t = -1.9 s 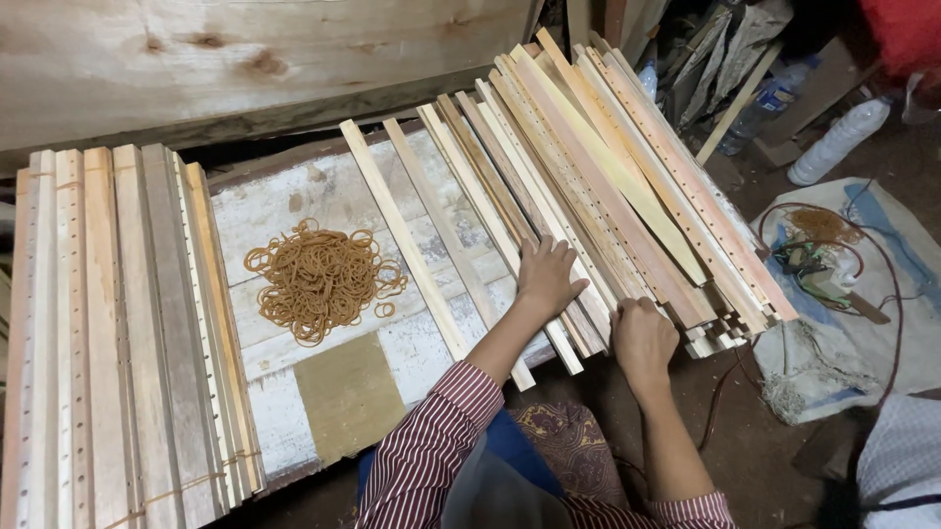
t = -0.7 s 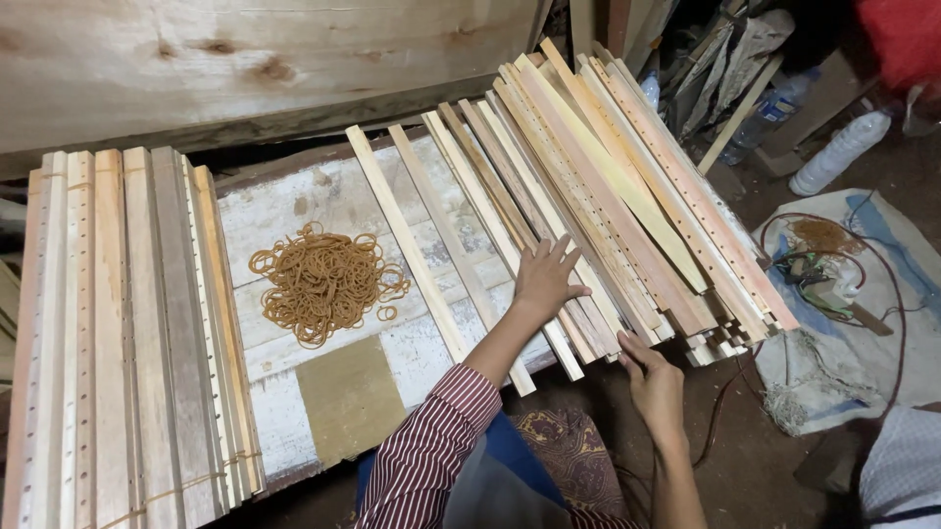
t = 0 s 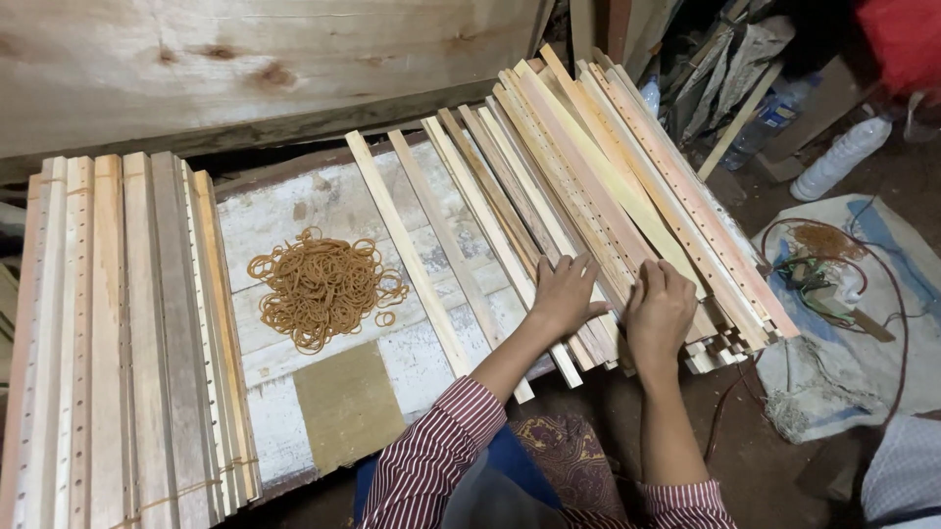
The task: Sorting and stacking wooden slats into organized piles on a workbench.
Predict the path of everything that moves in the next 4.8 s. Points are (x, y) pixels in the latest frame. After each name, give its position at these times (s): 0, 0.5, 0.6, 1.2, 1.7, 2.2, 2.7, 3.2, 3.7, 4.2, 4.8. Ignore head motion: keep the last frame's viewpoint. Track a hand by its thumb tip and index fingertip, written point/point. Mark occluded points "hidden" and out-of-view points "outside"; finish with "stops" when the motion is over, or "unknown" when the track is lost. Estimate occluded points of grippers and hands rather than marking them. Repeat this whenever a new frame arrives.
salmon pink slat: (603, 198) (591, 190) (587, 185) (449, 237) (443, 242) stops
pale yellow slat: (615, 184) (615, 184) (615, 184) (615, 184) (615, 184) (596, 189) (595, 182) (546, 174) (460, 232) (461, 235) (467, 241)
left hand: (611, 310)/(597, 267) (614, 308)/(602, 269) (610, 284)/(599, 260) (480, 289)/(474, 288) (476, 289)/(452, 275) (583, 311)/(569, 275) (586, 331)/(576, 291) (520, 273)/(513, 248) (506, 274)/(481, 247) (501, 283)/(480, 256) (643, 284)/(649, 260)
right hand: (638, 284)/(646, 265) (645, 271)/(649, 258) (644, 272)/(649, 259) (486, 336)/(497, 308) (484, 343)/(498, 310) (633, 280)/(649, 254) (646, 267)/(652, 246) (572, 302)/(593, 263) (517, 340)/(526, 309) (522, 338)/(521, 329) (672, 319)/(680, 308)

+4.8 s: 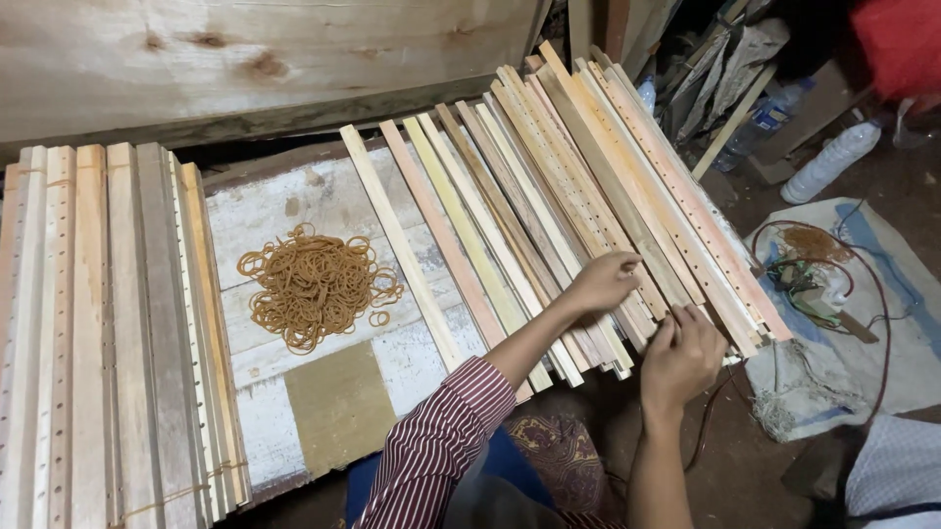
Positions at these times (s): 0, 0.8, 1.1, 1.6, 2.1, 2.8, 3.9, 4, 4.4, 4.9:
gray-brown slat: (620, 203) (598, 210) (575, 201) (486, 232) (463, 241) stops
tan slats with drilled holes: hidden hidden hidden (575, 196) (575, 196) (575, 187) (574, 176) (573, 178) (534, 190) (533, 190)
left hand: (639, 286)/(645, 263) (630, 282)/(609, 251) (607, 289)/(590, 256) (520, 307)/(498, 277) (513, 313)/(488, 278) (611, 264)/(611, 246) (611, 248)/(592, 241) (607, 250)/(589, 244) (589, 261)/(577, 261) (582, 267)/(564, 260)
right hand: (667, 322)/(675, 311) (642, 335)/(657, 313) (600, 315)/(616, 285) (527, 340)/(538, 306) (511, 347)/(521, 313) (629, 257)/(643, 238) (607, 279)/(625, 258) (603, 283)/(624, 262) (573, 298)/(595, 279) (572, 303)/(584, 282)

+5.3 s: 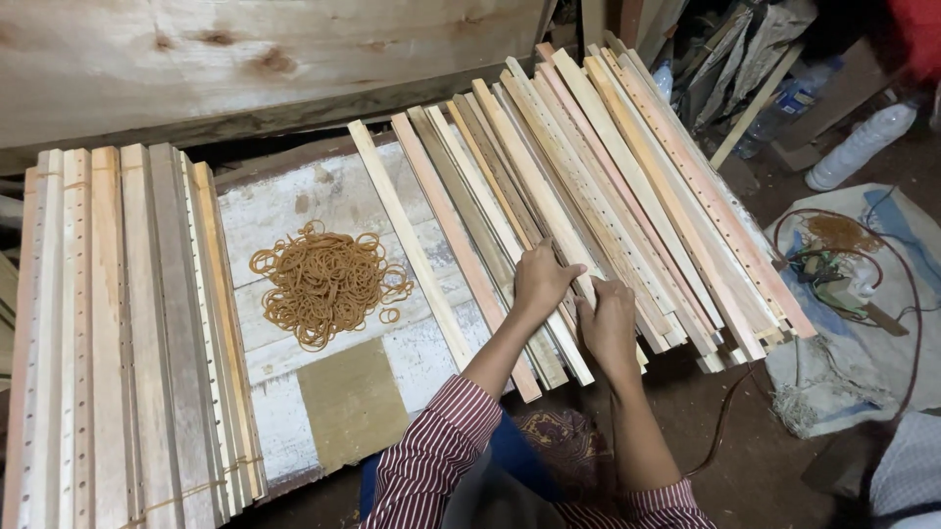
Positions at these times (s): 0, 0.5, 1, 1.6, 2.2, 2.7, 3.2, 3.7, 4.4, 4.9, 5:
whitish slat with drilled holes: (581, 179) (581, 179) (577, 173) (578, 175) (575, 176) (568, 175) (533, 164) (507, 199) (508, 217) stops
pale beige slat: hidden hidden hidden hidden hidden hidden hidden (586, 203) (589, 198) (586, 182) (585, 181)
left hand: (590, 276)/(555, 247) (614, 252)/(599, 231) (608, 246)/(600, 239) (623, 254)/(619, 256) (619, 249)/(605, 244) (628, 239)/(598, 234) (604, 245)/(565, 234) (562, 259)/(517, 226) (562, 266)/(520, 230) (608, 250)/(601, 237) (605, 248)/(599, 233)
right hand: (577, 304)/(589, 283) (623, 270)/(638, 252) (618, 267)/(636, 257) (623, 271)/(636, 258) (619, 271)/(628, 258) (623, 281)/(633, 261) (574, 299)/(591, 273) (560, 307)/(568, 272) (619, 272)/(625, 260) (637, 253)/(639, 247) (615, 256)/(631, 244)

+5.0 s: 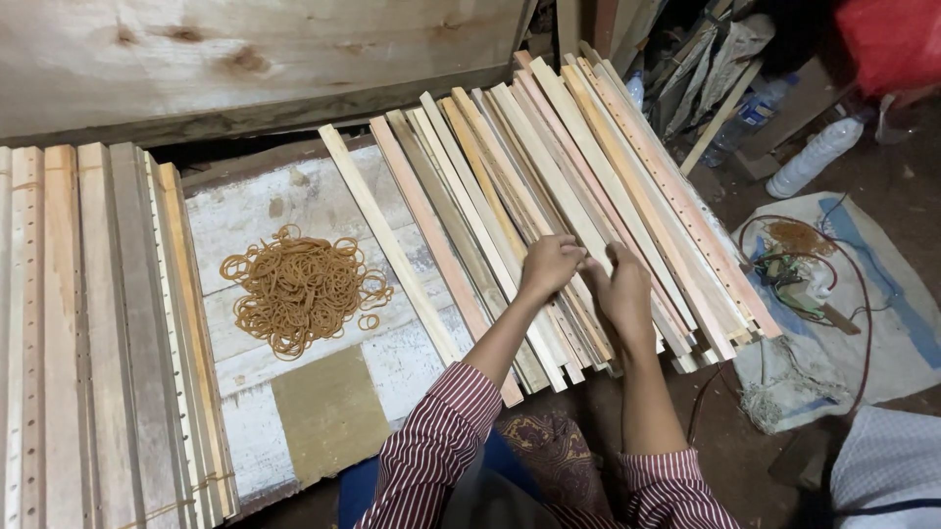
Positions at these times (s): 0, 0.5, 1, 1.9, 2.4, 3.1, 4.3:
pale beige slat: (562, 188) (555, 189) (512, 160) (503, 216) hidden hidden hidden
orange-tipped slat: (641, 197) (641, 197) (641, 197) (641, 197) (640, 198) (510, 192) (493, 228)
wide cream slat: (609, 187) (609, 187) (609, 187) (609, 187) (609, 187) (609, 187) (587, 176)
left hand: (581, 254)/(575, 239) (587, 267)/(587, 261) (550, 246)/(538, 242) (527, 267)/(517, 246) (551, 257)/(536, 230) (554, 272)/(532, 248) (594, 285)/(590, 265)
right hand: (591, 261)/(606, 250) (582, 272)/(600, 266) (554, 289)/(567, 280) (537, 302)/(547, 270) (667, 279)/(683, 260) (554, 316)/(563, 290) (632, 282)/(647, 268)

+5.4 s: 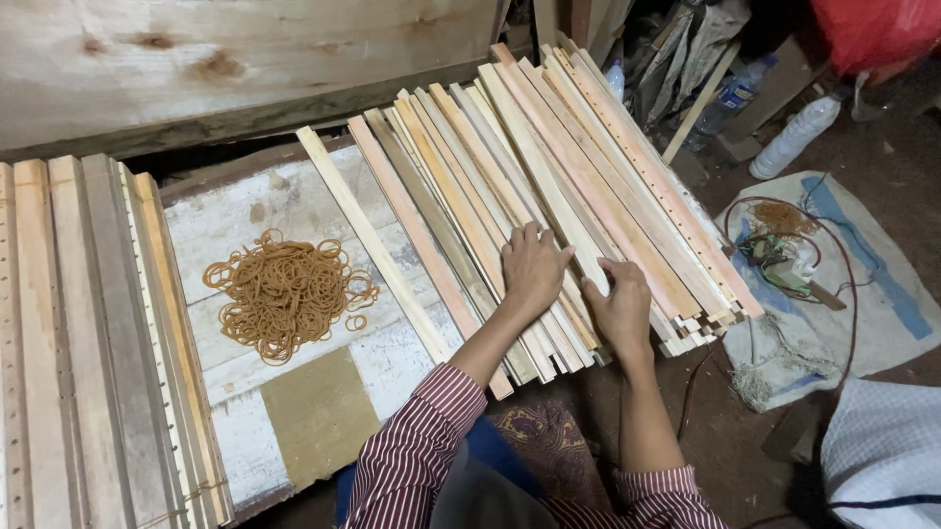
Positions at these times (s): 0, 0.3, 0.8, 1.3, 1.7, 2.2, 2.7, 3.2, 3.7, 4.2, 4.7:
wide cream slat: (553, 188) (535, 195) (508, 179) (433, 228) (438, 233) stops
pink slats with drilled holes: (588, 194) (588, 194) (588, 194) (588, 194) (588, 194) (554, 176) (542, 190) (548, 175) (493, 202) (490, 203) (492, 216)
left hand: (573, 250)/(551, 237) (561, 261)/(548, 243) (511, 231)/(491, 213) (471, 264)/(431, 236) (608, 264)/(597, 245) (605, 252)/(586, 241) (599, 245)/(580, 243) (615, 252)/(574, 244) (537, 249)/(494, 229) (523, 255)/(495, 217) (522, 253)/(503, 217)
right hand: (586, 284)/(600, 263) (579, 287)/(591, 266) (547, 305)/(562, 285) (477, 334)/(491, 306) (619, 265)/(631, 253) (598, 272)/(623, 256) (599, 273)/(606, 259) (601, 287)/(608, 269) (536, 300)/(545, 273) (516, 315)/(531, 283) (652, 258)/(668, 240)

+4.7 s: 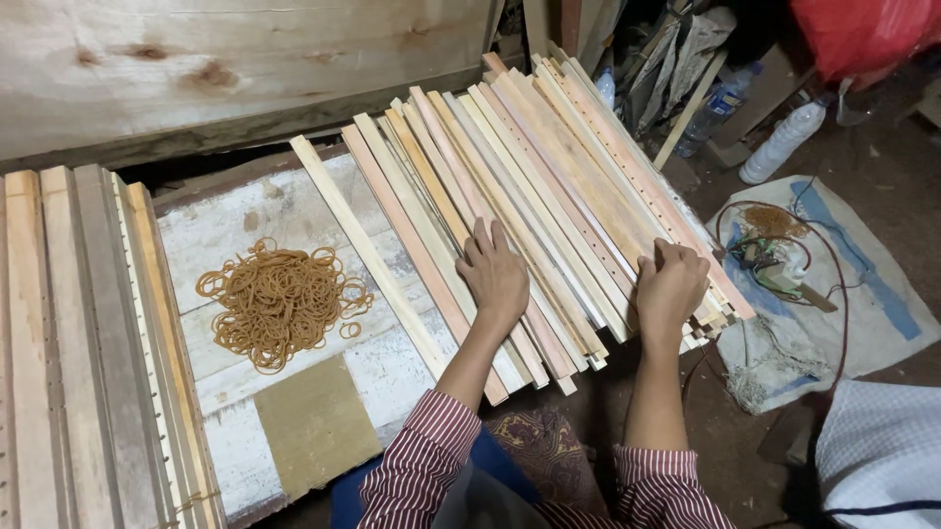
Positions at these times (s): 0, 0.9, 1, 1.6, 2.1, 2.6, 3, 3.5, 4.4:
bunch of pale cream slats: (372, 260) (372, 260) (372, 260) (365, 269) (360, 285) (348, 300) (417, 257) (316, 368) (172, 432)
left hand: (514, 260)/(495, 225) (539, 274)/(509, 238) (539, 277)/(509, 242) (413, 357)/(396, 337) (422, 370)/(413, 366) (391, 397)/(358, 371) (360, 444)/(336, 402) outside/(128, 469) outside
right hand: (643, 262)/(658, 245) (615, 270)/(624, 259) (602, 285)/(606, 279) (426, 388)/(438, 349) (411, 414)/(424, 367) (347, 367)/(346, 361) (380, 301)/(380, 286) (462, 279)/(485, 262) (369, 306)/(414, 251)

